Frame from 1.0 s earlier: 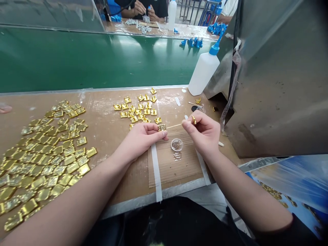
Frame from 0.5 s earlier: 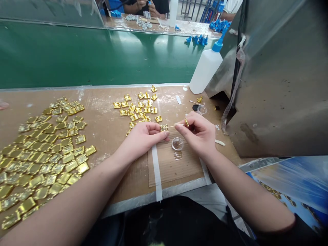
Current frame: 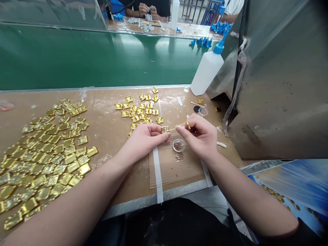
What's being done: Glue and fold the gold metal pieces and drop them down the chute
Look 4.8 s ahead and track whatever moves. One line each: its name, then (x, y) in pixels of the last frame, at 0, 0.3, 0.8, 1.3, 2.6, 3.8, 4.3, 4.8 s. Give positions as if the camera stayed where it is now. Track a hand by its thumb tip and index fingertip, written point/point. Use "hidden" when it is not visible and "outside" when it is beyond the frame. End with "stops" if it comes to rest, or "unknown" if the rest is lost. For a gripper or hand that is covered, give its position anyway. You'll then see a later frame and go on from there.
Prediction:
gold rectangular plate: (166, 129) (166, 129) (166, 130) (166, 130) (170, 138) (177, 147) stops
gold ring piece: (188, 126) (188, 125) (187, 127) (187, 127) (180, 129) (198, 125) (197, 128) (188, 138)
thin wooden glue stick: (174, 128) (174, 127) (174, 130) (174, 130) (178, 143) hidden hidden hidden
left hand: (174, 136)/(164, 140) (175, 137)/(164, 140) (175, 136)/(164, 140) (174, 136)/(165, 139) (176, 147)/(172, 137) (181, 156)/(177, 144) stops
right hand: (177, 127)/(188, 136) (177, 127)/(187, 135) (175, 129)/(183, 136) (176, 129)/(185, 137) (169, 135)/(185, 142) (203, 118)/(194, 121) (200, 125)/(192, 125) (183, 144)/(180, 142)

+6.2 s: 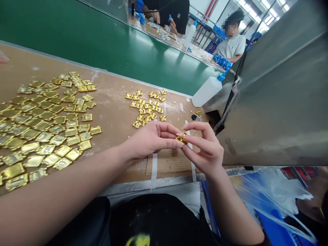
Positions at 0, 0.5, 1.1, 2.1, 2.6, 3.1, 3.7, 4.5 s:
gold rectangular plate: (180, 140) (180, 141) (181, 136) (187, 138) (194, 146) (199, 151) (203, 154) (202, 160)
gold ring piece: (183, 137) (182, 136) (181, 133) (194, 142) (202, 154) (205, 158) (205, 160) (207, 167)
left hand: (185, 146)/(182, 137) (185, 142)/(181, 142) (187, 139)/(179, 140) (183, 145)/(190, 134) (190, 153)/(193, 147) (197, 156)/(197, 151) (195, 162)/(203, 155) (191, 166)/(203, 160)
right hand: (183, 144)/(179, 138) (183, 139)/(182, 139) (182, 137)/(180, 136) (197, 146)/(195, 147) (202, 163)/(198, 162) (207, 165)/(198, 173) (205, 164)/(198, 175) (208, 171)/(201, 183)

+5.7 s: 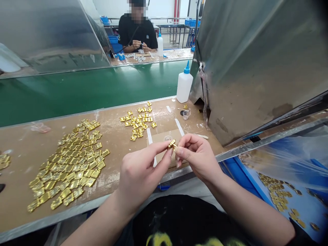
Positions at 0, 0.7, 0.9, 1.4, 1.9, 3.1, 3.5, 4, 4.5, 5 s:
gold rectangular plate: (172, 143) (172, 154) (171, 154) (166, 153) (168, 149) (172, 155) (172, 156) (161, 148) (151, 145) (149, 144)
gold ring piece: (175, 147) (173, 158) (173, 158) (163, 151) (164, 151) (174, 158) (174, 159) (185, 160) (205, 167) (202, 173)
left hand: (169, 151)/(171, 145) (169, 159)/(173, 156) (167, 160)/(172, 157) (169, 152)/(170, 156) (167, 151)/(170, 151) (163, 166)/(173, 151) (164, 167)/(174, 154) (158, 151)/(162, 146) (149, 144)/(152, 144) (146, 145)/(147, 145)
right hand: (172, 155)/(178, 151) (168, 171)/(176, 164) (167, 169)/(175, 164) (170, 163)/(168, 149) (168, 164)/(167, 146) (175, 160)/(174, 170) (177, 160)/(175, 170) (191, 158)/(188, 167) (212, 166)/(203, 174) (208, 170)/(197, 175)

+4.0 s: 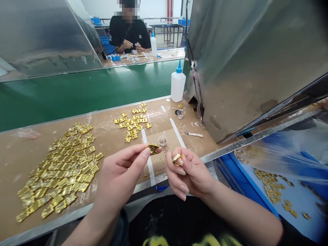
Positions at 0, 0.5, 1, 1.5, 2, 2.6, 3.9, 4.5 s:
gold rectangular plate: (153, 148) (144, 145) (142, 145) (142, 147) (151, 151) (156, 153) (162, 152) (164, 154)
gold ring piece: (177, 159) (195, 165) (193, 171) (195, 177) (162, 168) (160, 158) (163, 157) (164, 158)
left hand: (150, 151)/(154, 146) (141, 145)/(145, 145) (139, 146)/(140, 145) (139, 147)/(140, 145) (148, 155)/(149, 149) (151, 160)/(156, 151) (158, 166)/(161, 155) (160, 165)/(165, 154)
right hand: (182, 157)/(179, 166) (201, 163)/(195, 172) (197, 168)/(189, 173) (198, 173)/(199, 183) (168, 175)/(166, 177) (167, 163)/(160, 162) (167, 161)/(164, 161) (169, 165)/(166, 163)

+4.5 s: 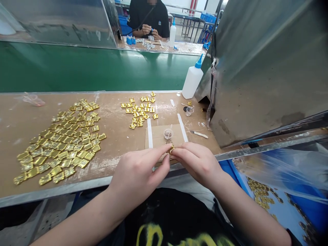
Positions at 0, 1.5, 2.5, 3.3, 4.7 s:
gold rectangular plate: (171, 147) (169, 153) (174, 155) (180, 154) (179, 173)
gold ring piece: (171, 151) (174, 156) (174, 155) (180, 149) (178, 164)
left hand: (166, 157)/(172, 147) (164, 159)/(171, 152) (174, 152)/(166, 149) (174, 158)/(166, 174) (168, 170)/(146, 185)
right hand: (174, 158)/(172, 156) (176, 160)/(173, 164) (175, 163)/(176, 152) (182, 158)/(173, 155) (182, 179)/(183, 167)

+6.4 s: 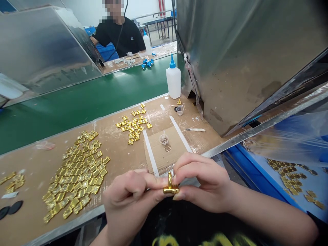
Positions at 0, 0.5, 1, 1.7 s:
gold rectangular plate: (171, 191) (173, 195) (173, 178) (140, 142)
gold ring piece: (170, 180) (173, 191) (173, 177) (140, 140)
left hand: (165, 186)/(135, 209) (153, 200)/(145, 227) unknown
right hand: (174, 200)/(173, 187) (172, 225)/(166, 189) (172, 201)/(168, 173) (183, 173)/(177, 155)

